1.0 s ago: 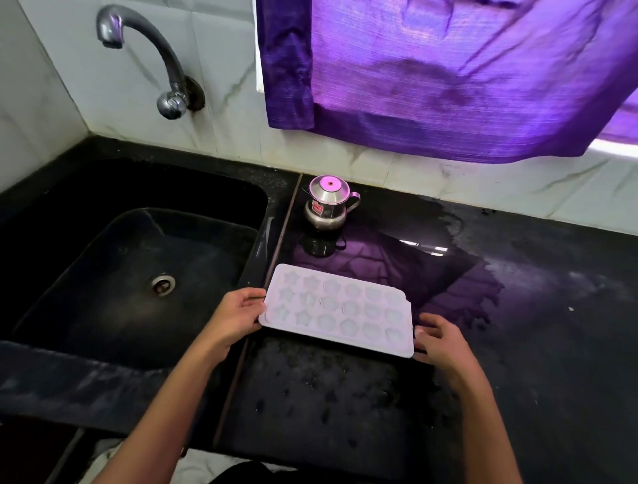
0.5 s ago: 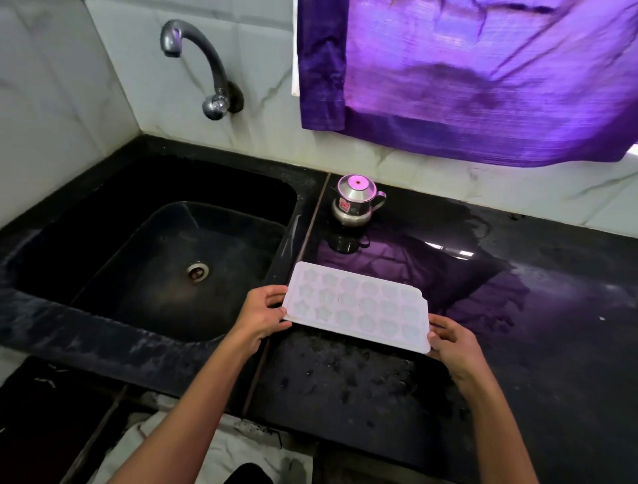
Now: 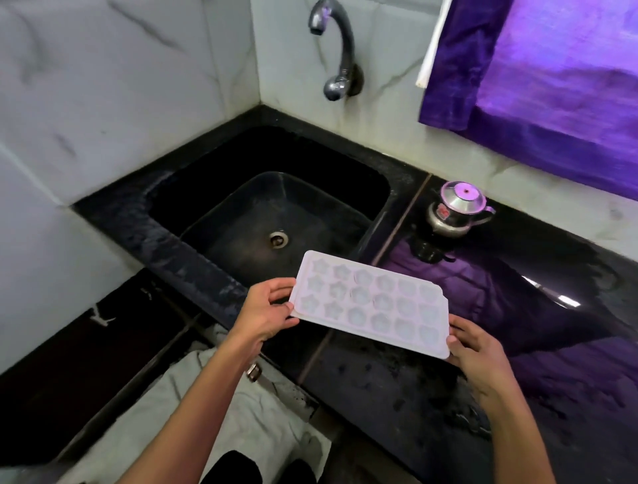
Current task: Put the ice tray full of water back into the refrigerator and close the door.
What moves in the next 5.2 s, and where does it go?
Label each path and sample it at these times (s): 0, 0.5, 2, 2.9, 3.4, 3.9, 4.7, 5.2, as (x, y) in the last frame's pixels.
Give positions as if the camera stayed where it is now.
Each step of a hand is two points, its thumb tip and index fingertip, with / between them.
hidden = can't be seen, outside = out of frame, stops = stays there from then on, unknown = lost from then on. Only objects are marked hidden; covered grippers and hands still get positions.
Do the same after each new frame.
white ice tray: (371, 303) (184, 337) hidden hidden hidden hidden hidden hidden
left hand: (288, 305)/(296, 283) (76, 427)/(70, 386) unknown
right hand: (447, 338)/(442, 317) (281, 310)/(266, 293) unknown

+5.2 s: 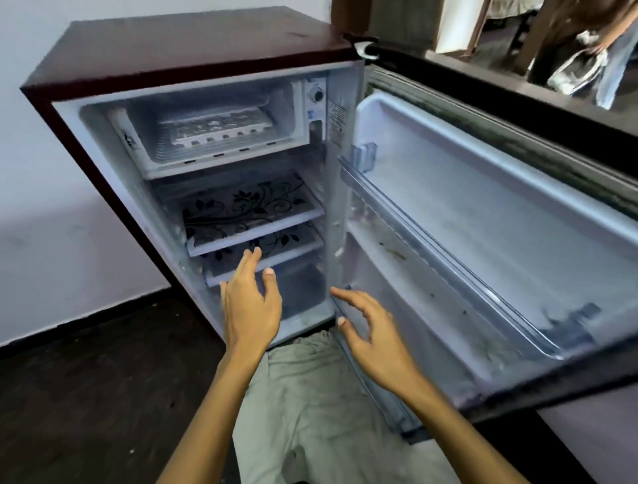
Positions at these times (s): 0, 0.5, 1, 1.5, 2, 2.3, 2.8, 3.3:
maroon refrigerator door: (474, 245) (474, 245) (445, 249) (417, 261) (312, 252) (289, 241) (273, 201) (267, 187)
left hand: (268, 267)/(256, 244) (463, 398)/(437, 357) (527, 431)/(497, 382) (481, 466)/(449, 410) (344, 464)/(297, 418) (277, 422)/(233, 386) (192, 323)/(175, 308) (153, 270)/(148, 269)
right hand: (339, 317)/(327, 289) (567, 431)/(560, 401) (592, 405)/outside (548, 481)/(571, 411) (440, 449)/(449, 402) (294, 408)/(295, 340) (167, 288)/(178, 266) (138, 244)/(147, 230)

